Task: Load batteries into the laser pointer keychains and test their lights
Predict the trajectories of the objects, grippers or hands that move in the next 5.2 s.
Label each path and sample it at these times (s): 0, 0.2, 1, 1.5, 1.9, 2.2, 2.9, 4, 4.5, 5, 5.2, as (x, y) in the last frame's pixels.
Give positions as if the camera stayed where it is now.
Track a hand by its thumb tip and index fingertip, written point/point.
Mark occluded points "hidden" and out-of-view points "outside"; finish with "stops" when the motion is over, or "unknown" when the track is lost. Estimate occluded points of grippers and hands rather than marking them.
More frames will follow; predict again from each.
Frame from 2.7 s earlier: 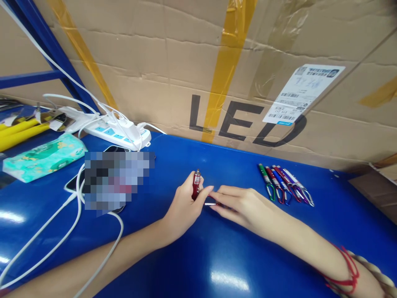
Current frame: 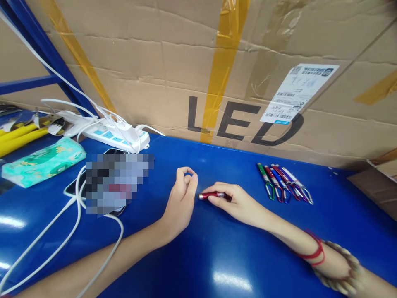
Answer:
red laser pointer: (215, 195) (214, 198) (215, 202) (212, 201) (214, 202) (214, 202) (212, 203) stops
left hand: (195, 174)/(196, 177) (197, 175)/(199, 179) (200, 178)/(203, 183) stops
right hand: (208, 198)/(198, 195) (207, 201)/(197, 198) (204, 207)/(201, 207) (206, 203)/(199, 204) (203, 205)/(204, 207) (204, 205)/(214, 214) (204, 207)/(200, 206) (203, 207)/(204, 209) (203, 210)/(200, 209) (201, 216)/(201, 212) (203, 212)/(201, 209)

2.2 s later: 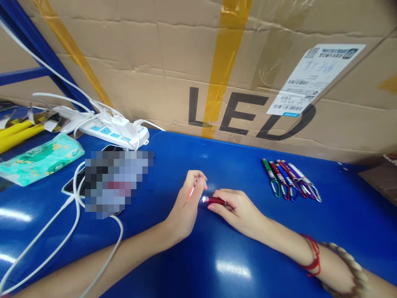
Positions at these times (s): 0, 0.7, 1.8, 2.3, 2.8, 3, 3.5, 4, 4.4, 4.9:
red laser pointer: (216, 201) (214, 201) (214, 203) (213, 203) (213, 205) (212, 204) (221, 186) stops
left hand: (201, 174)/(205, 183) (201, 175)/(205, 184) (200, 175)/(205, 184) (200, 174)/(205, 184) (200, 175)/(206, 184) (200, 175)/(206, 184) (186, 164)/(205, 157) (178, 159)/(198, 152) (181, 160)/(198, 153) (183, 161)/(199, 154)
right hand: (206, 204)/(216, 213) (206, 206)/(202, 205) (205, 206)/(206, 208) (205, 210)/(202, 207) (203, 215)/(203, 211) (205, 212)/(203, 208) (212, 190)/(212, 192) (212, 192)/(218, 197) stops

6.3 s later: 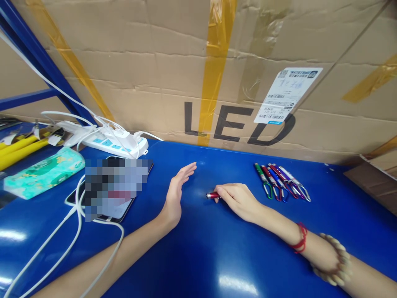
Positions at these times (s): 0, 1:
red laser pointer: (216, 195) (220, 182)
right hand: (214, 186)/(216, 201) (224, 180)/(219, 181)

